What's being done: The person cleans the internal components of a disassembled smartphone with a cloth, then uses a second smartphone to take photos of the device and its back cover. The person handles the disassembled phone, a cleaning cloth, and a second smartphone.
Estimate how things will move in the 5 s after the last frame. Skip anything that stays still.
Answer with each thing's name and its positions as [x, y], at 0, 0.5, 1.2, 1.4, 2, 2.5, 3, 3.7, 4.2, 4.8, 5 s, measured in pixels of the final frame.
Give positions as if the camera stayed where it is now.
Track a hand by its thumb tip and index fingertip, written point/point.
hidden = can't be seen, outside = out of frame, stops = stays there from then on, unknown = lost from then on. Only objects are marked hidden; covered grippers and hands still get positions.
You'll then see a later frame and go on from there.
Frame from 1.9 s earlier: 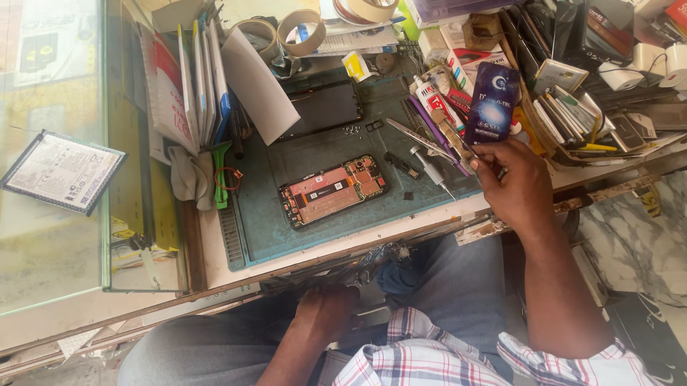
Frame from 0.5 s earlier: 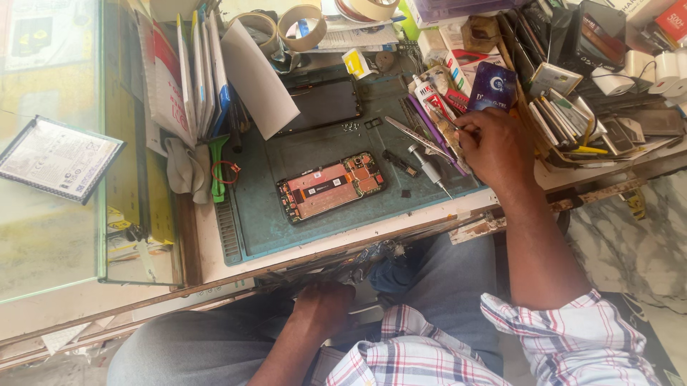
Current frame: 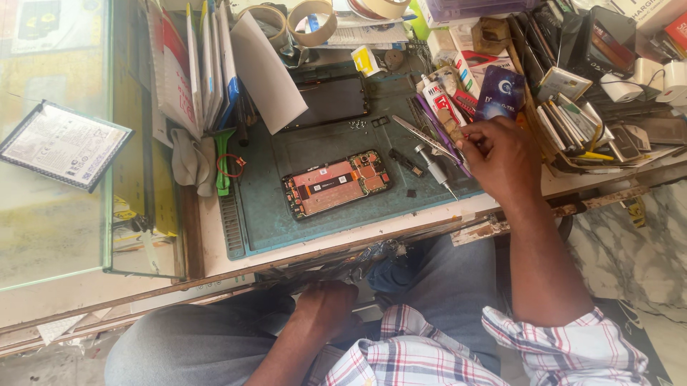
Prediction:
disassembled smartphone: [335, 184] [335, 184] [335, 184] [339, 191] [341, 249] [325, 224] [323, 228] [319, 234] [313, 232] [285, 237] [284, 237]
left hand: [359, 324]/[346, 305] [360, 325]/[346, 306] [369, 323]/[357, 300] [377, 323]/[369, 301] [280, 190]/[375, 200] [275, 200]/[326, 186] [272, 203]/[312, 175] [253, 215]/[297, 169] [249, 222]/[281, 167] [221, 227]/[256, 170] [220, 226]/[258, 170]
right hand: [459, 145]/[466, 132] [421, 160]/[428, 142] [374, 205]/[336, 148] [374, 204]/[331, 153] [401, 245]/[326, 182] [359, 218]/[342, 172] [349, 292]/[311, 224] [388, 265]/[388, 257] [365, 277]/[368, 266] [425, 195]/[430, 188] [442, 176]/[450, 159]

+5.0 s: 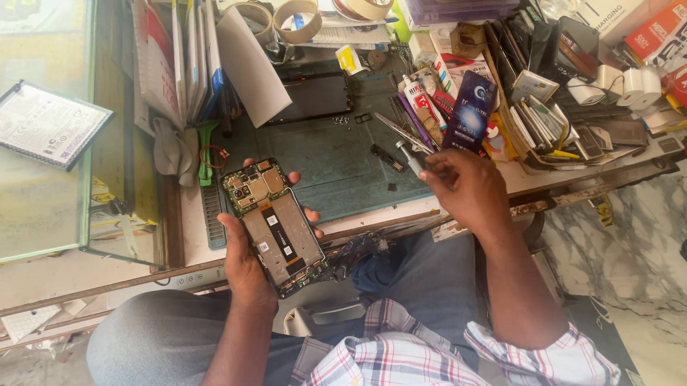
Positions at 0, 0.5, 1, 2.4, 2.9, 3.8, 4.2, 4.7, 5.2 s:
disassembled smartphone: [274, 227] [274, 224] [276, 223] [277, 224] [278, 224] [282, 222] [282, 221] [284, 222] [291, 224]
grey precision screwdriver: [414, 163] [406, 100] [392, 95] stops
thin metal blade: hidden hidden hidden hidden hidden hidden hidden [363, 211] [322, 252]
left hand: [214, 216]/[249, 164] [216, 209]/[250, 158] [217, 209]/[253, 159] [219, 209]/[259, 160] [219, 210]/[256, 161] [220, 209]/[257, 159] [222, 208]/[264, 161] [228, 203]/[261, 160] [244, 201]/[272, 163]
right hand: [423, 173]/[430, 158] [412, 104]/[417, 97] [424, 90]/[433, 86] [402, 139]/[407, 135] [405, 141]/[407, 138] [402, 150]/[408, 139] [407, 142]/[402, 126] [373, 202]/[367, 199] [338, 247]/[330, 239]

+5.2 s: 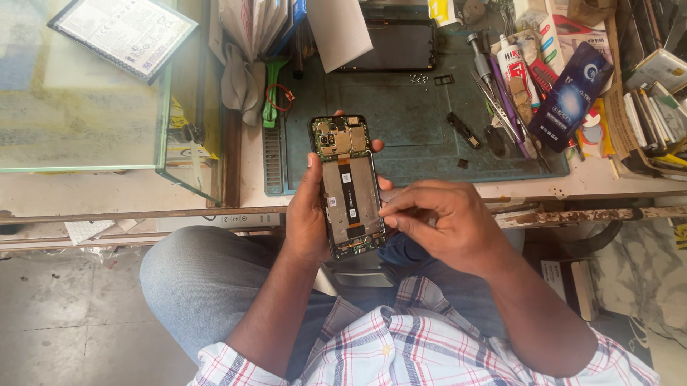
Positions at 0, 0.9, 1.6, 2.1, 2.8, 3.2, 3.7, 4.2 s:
disassembled smartphone: [347, 186] [348, 188] [351, 190] [454, 256] [347, 153] [346, 148] [353, 149] [359, 152]
small white cleaning cloth: hidden hidden hidden hidden [534, 48] [528, 33] [462, 114] [380, 138]
thin metal blade: [375, 221] [369, 225] [393, 216] [504, 205] hidden hidden hidden hidden
left hand: [307, 154]/[338, 118] [310, 155]/[342, 121] [316, 157]/[344, 119] [458, 303]/[476, 233] [309, 118]/[331, 64] [305, 117]/[325, 66] [316, 109]/[336, 66] [327, 109]/[345, 70]
right hand: [392, 219]/[385, 210] [388, 224]/[381, 216] [412, 215]/[406, 209] [524, 208]/[527, 204] [522, 83]/[518, 78] [552, 19]/[552, 17] [496, 90]/[502, 87] [385, 137]/[389, 118]

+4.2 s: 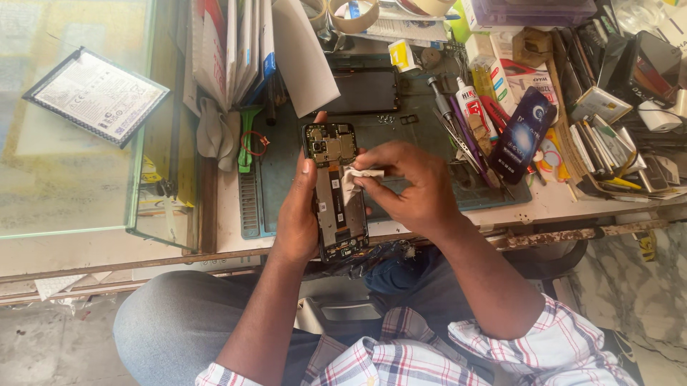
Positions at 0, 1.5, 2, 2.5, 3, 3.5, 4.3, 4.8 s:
small white cleaning cloth: [354, 180] [364, 217] [367, 227] [359, 243] [344, 247] [328, 223] [350, 248] [357, 205]
left hand: [303, 157]/[319, 118] [313, 161]/[325, 124] [305, 160]/[321, 120] [304, 161]/[320, 122] [299, 161]/[318, 121] [309, 164]/[335, 129] [305, 163]/[328, 125] [305, 164]/[327, 124]
right hand: [359, 178]/[361, 161] [381, 236]/[371, 227] [381, 233]/[377, 224] [371, 250]/[367, 240] [357, 247]/[348, 242] [325, 216]/[336, 207] [358, 252]/[352, 245] [367, 205]/[369, 195]

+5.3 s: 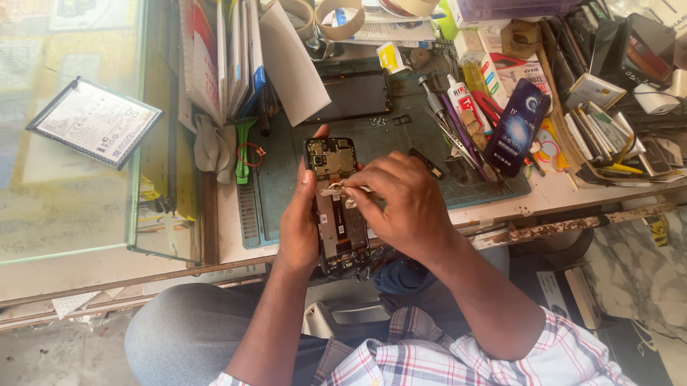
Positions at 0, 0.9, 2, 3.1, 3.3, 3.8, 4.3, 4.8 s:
disassembled smartphone: [337, 205] [333, 204] [326, 204] [320, 201] stops
small white cleaning cloth: [337, 192] [352, 189] [350, 244] [473, 67] stops
thin metal blade: hidden hidden hidden hidden hidden [449, 135] [383, 198] [375, 212]
left hand: [302, 170]/[320, 131] [295, 170]/[314, 131] [291, 168]/[310, 130] [277, 169]/[294, 127] stops
right hand: [351, 190]/[354, 184] [363, 188]/[356, 182] [362, 248]/[359, 240] [474, 156]/[472, 147] [452, 165]/[451, 157] [454, 142]/[453, 136] [398, 208]/[388, 191] [388, 214]/[380, 203]

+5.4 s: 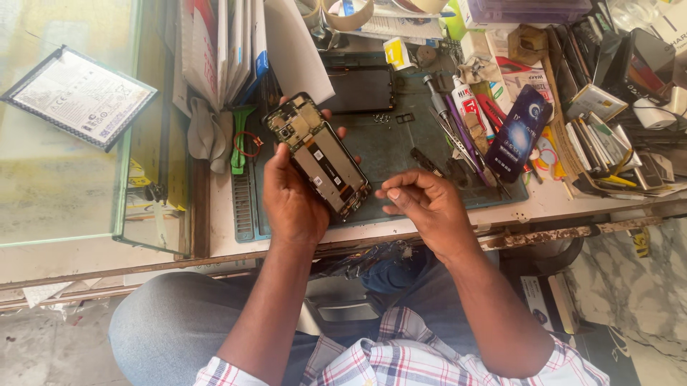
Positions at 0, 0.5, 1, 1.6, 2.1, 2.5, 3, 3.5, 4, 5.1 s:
disassembled smartphone: [318, 157] [333, 152] [336, 158] stops
thin metal blade: [379, 193] [393, 174] [397, 174] [372, 182] stops
left hand: [279, 144]/[291, 100] [296, 152]/[319, 132] [330, 159]/[305, 126] [336, 162]/[315, 136] [334, 163]/[312, 136] [333, 163]/[309, 139] stops
right hand: [391, 190]/[386, 185] [403, 178]/[397, 174] [403, 177]/[397, 172] [388, 179]/[381, 176] stops

